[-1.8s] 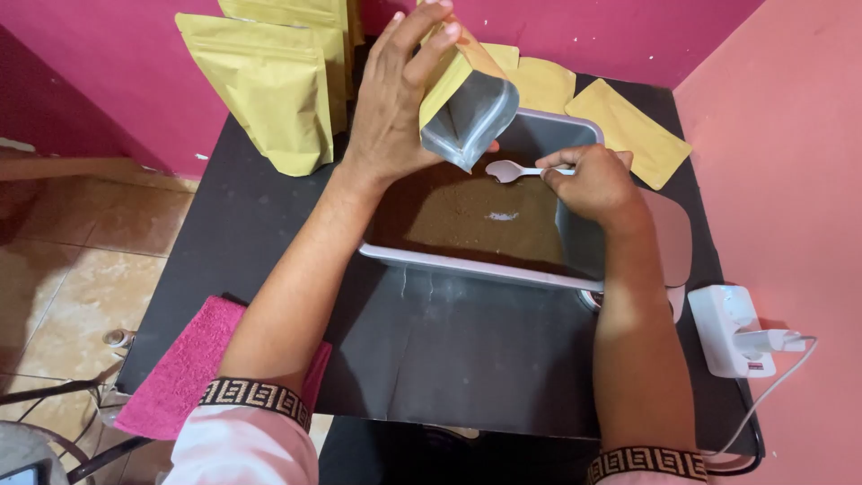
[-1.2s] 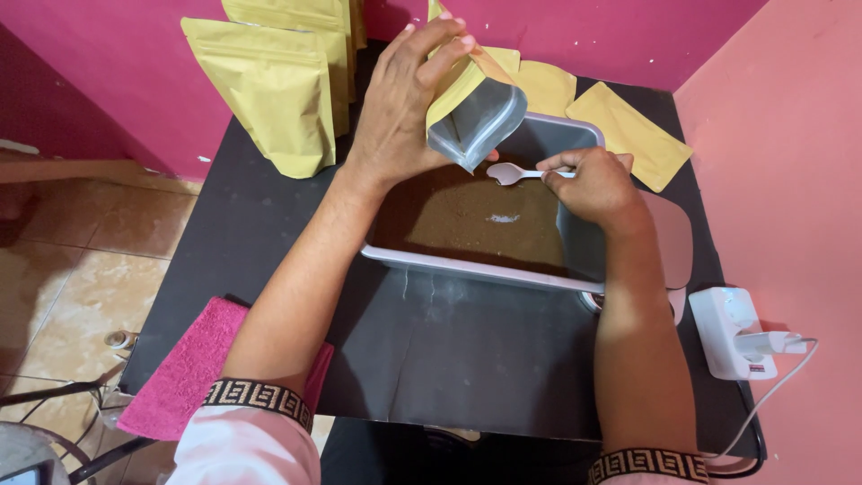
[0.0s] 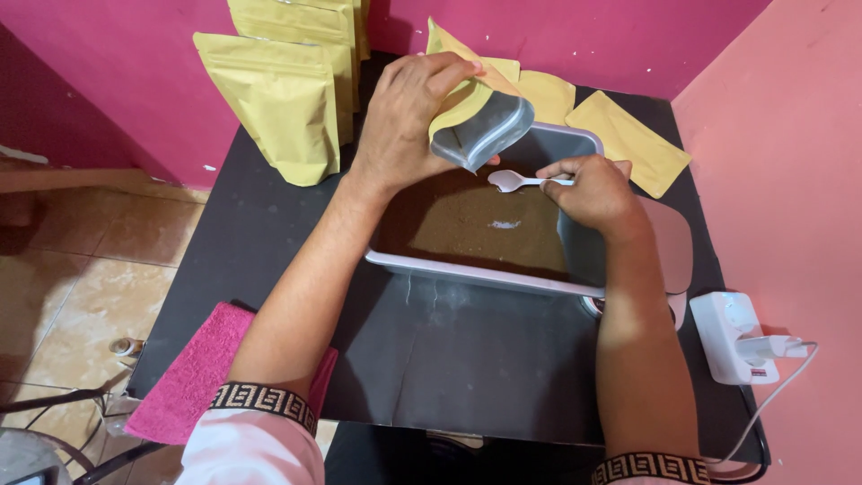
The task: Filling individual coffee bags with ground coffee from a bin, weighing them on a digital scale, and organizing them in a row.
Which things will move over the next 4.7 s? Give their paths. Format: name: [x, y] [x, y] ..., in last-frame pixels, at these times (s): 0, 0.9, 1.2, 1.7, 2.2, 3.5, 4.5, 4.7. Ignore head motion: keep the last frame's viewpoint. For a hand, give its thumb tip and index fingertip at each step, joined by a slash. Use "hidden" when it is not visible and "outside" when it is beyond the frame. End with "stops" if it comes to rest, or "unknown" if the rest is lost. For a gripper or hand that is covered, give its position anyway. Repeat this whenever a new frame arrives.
open yellow kraft coffee pouch: [474, 102] [445, 74] [429, 63] [463, 97] [518, 114] [492, 35] [430, 69] [420, 58]
white plastic spoon: [525, 181] [593, 214] [598, 268] [598, 268] [598, 268] [557, 228] [477, 196] [506, 183]
left hand: [504, 157]/[475, 68] [393, 74]/outside outside outside/[457, 24] [538, 121]/[560, 143] [544, 208]/[457, 29] [498, 137]/[434, 17] [486, 140]/outside
right hand: [546, 183]/[535, 184] [599, 220]/[607, 213] [600, 225]/[619, 190] [570, 201]/[578, 182] [592, 169]/[587, 177] [559, 261]/[569, 255] [514, 191]/[499, 206] [549, 185]/[535, 193]

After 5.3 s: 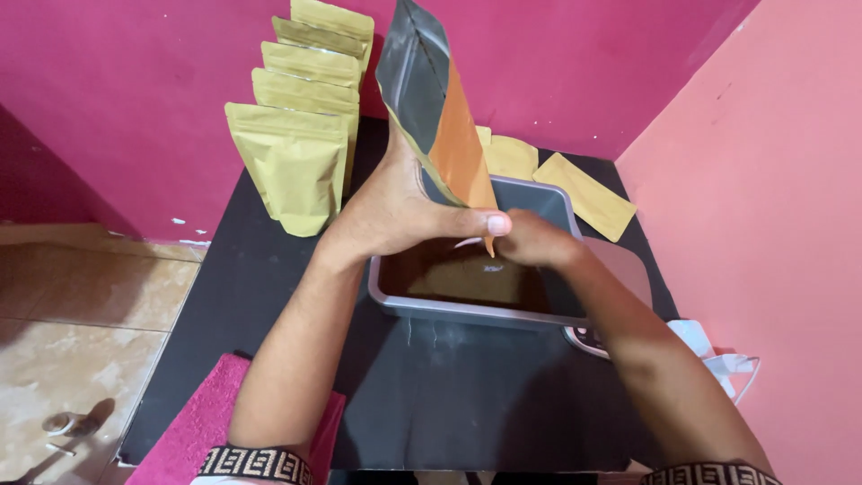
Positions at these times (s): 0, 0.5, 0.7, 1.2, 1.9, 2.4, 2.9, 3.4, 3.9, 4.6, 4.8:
open yellow kraft coffee pouch: [440, 128] [444, 132] [442, 134] [444, 137] [449, 138] [451, 143] [445, 135] [443, 135] [441, 125] [447, 127] [446, 119]
white plastic spoon: [474, 241] [446, 253] [488, 255] [476, 243] [474, 275] [483, 267] [491, 259] [528, 262] [474, 257] [518, 263] [512, 253]
left hand: [504, 222]/[436, 74] [503, 223]/[438, 76] [504, 224]/[430, 66] [511, 233]/[479, 130] [508, 231]/[458, 94] [507, 237]/[472, 133] [504, 225]/[463, 104] [504, 230]/[468, 112] [502, 220]/[469, 135] [512, 214]/[443, 70] [502, 219]/[394, 80]
right hand: [496, 240]/[494, 253] [451, 262]/[421, 269] [513, 243]/[512, 263] [509, 233]/[506, 251] [501, 259]/[491, 279] [512, 254]/[500, 254] [529, 247]/[516, 264] [559, 256]/[546, 263] [489, 258]/[489, 258] [554, 267]/[532, 262] [528, 256]/[519, 267]

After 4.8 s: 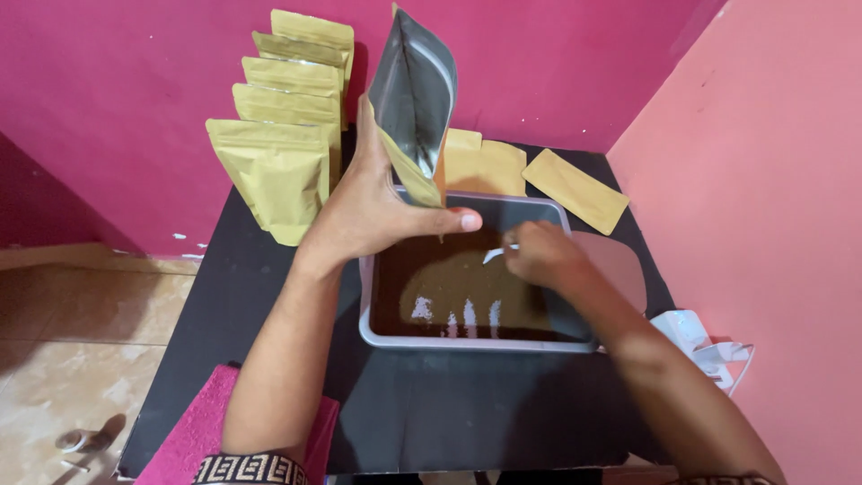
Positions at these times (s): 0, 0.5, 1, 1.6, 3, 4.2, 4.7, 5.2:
open yellow kraft coffee pouch: [415, 124] [426, 192] [408, 214] [462, 216] [403, 181] [460, 192] [439, 173] [409, 194]
white plastic spoon: [501, 252] [485, 235] [525, 224] [534, 205] [475, 243] [536, 191] [543, 239] [475, 242]
left hand: [475, 220]/[364, 89] [444, 257]/[430, 142] [414, 268]/[414, 184] [477, 272]/[472, 183] [428, 240]/[412, 135] [481, 258]/[462, 154] [468, 227]/[445, 114] [429, 253]/[417, 149]
right hand: [518, 254]/[509, 266] [507, 227]/[493, 234] [557, 221]/[545, 219] [546, 214]/[533, 204] [496, 242]/[479, 243] [560, 204]/[545, 186] [582, 239]/[559, 244] [497, 237]/[476, 242]

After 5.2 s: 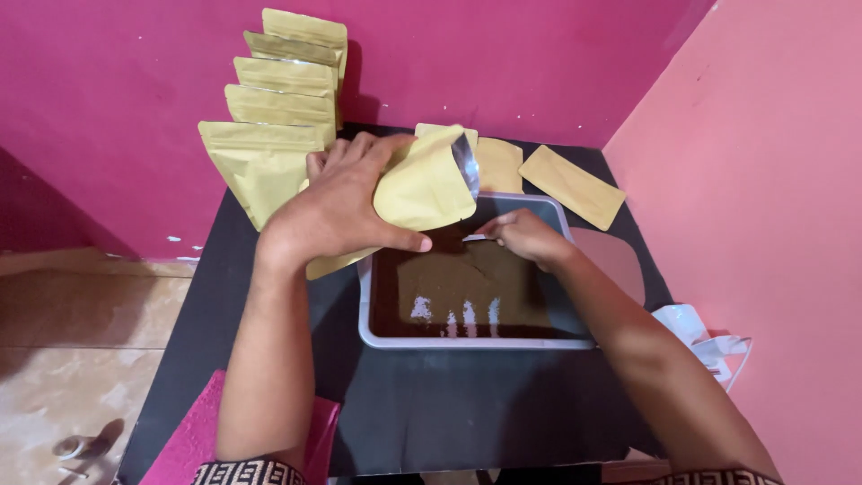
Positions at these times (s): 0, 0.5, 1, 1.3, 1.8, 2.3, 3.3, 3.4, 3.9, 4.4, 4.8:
open yellow kraft coffee pouch: [407, 191] [410, 209] [445, 213] [443, 203] [417, 185] [404, 206] [419, 216] [413, 215] [396, 169] [395, 192] [401, 211]
white plastic spoon: [473, 238] [520, 225] [513, 208] [540, 182] [477, 275] [467, 241] [521, 198] [529, 187] [493, 242] [457, 231] [507, 219]
left hand: [428, 250]/[413, 146] [420, 267]/[416, 175] [455, 276]/[450, 180] [458, 265]/[447, 169] [442, 247]/[416, 146] [418, 267]/[408, 169] [433, 259]/[424, 184] [427, 258]/[410, 180] [421, 223]/[397, 115] [412, 251]/[394, 145] [413, 264]/[403, 172]
right hand: [495, 233]/[474, 238] [549, 218]/[536, 216] [523, 216]/[507, 207] [587, 197]/[568, 182] [497, 270]/[492, 274] [496, 238]/[482, 237] [548, 205]/[532, 197] [562, 197]/[549, 190] [517, 233]/[517, 243] [473, 225]/[465, 225] [535, 209]/[525, 209]

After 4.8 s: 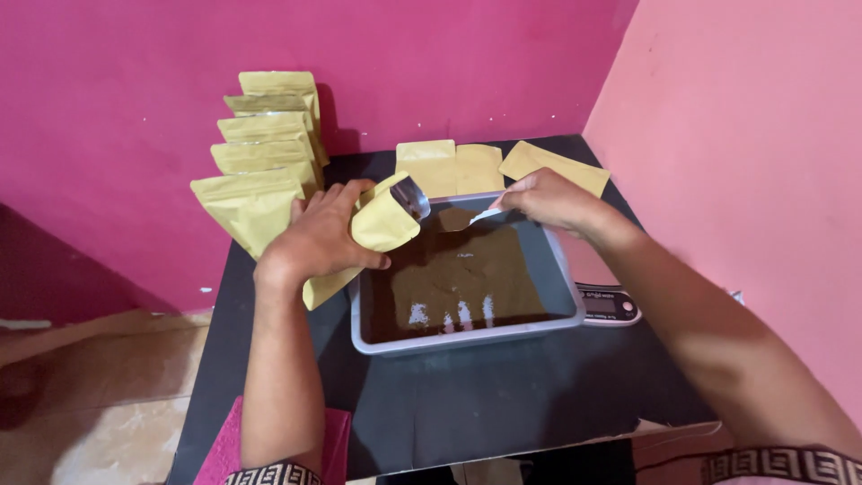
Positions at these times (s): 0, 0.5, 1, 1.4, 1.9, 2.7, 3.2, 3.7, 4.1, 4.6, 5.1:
open yellow kraft coffee pouch: [374, 226] [404, 227] [399, 203] [369, 172] [371, 199] [413, 219] [390, 204] [388, 209] [391, 228] [417, 227] [397, 196]
white plastic spoon: [477, 217] [468, 201] [527, 205] [485, 237] [446, 237] [469, 196] [520, 227] [442, 256] [477, 228] [474, 204] [512, 238]
left hand: [391, 273]/[373, 192] [420, 272]/[404, 197] [418, 249]/[391, 164] [407, 228]/[362, 136] [397, 244]/[362, 156] [425, 263]/[411, 190] [406, 246]/[379, 168] [404, 251]/[376, 170] [400, 271]/[384, 193] [424, 269]/[416, 199] [419, 241]/[389, 155]
right hand: [500, 203]/[493, 204] [486, 201]/[471, 198] [564, 205]/[546, 203] [501, 236]/[503, 230] [460, 227]/[454, 229] [485, 193]/[471, 190] [547, 217]/[539, 221] [450, 249]/[447, 249] [502, 218]/[499, 222] [488, 202]/[476, 198] [538, 233]/[530, 232]

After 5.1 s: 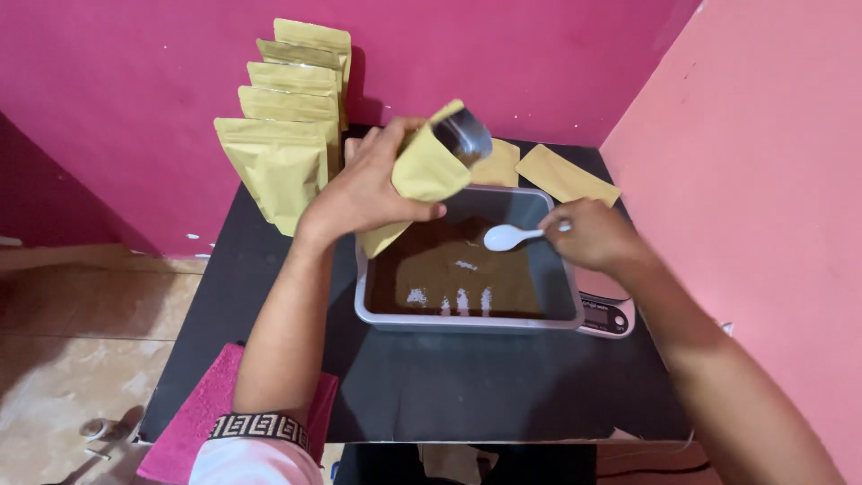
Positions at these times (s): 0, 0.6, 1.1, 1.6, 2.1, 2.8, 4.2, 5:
open yellow kraft coffee pouch: [426, 170] [398, 185] [413, 204] [426, 202] [432, 172] [402, 188] [460, 173] [401, 124]
white plastic spoon: [523, 234] [456, 226] [515, 198] [535, 164] [465, 266] [479, 220] [524, 241] [518, 233]
left hand: [441, 218]/[424, 127] [404, 233]/[396, 145] [415, 251]/[416, 176] [429, 248]/[431, 166] [449, 227]/[430, 131] [409, 242]/[403, 157] [476, 221]/[461, 125] [430, 125]/[399, 83]
right hand: [550, 233]/[541, 232] [476, 223]/[475, 222] [545, 192]/[541, 193] [574, 172]/[559, 161] [481, 260]/[479, 260] [504, 217]/[502, 218] [547, 233]/[545, 234] [544, 230]/[538, 228]

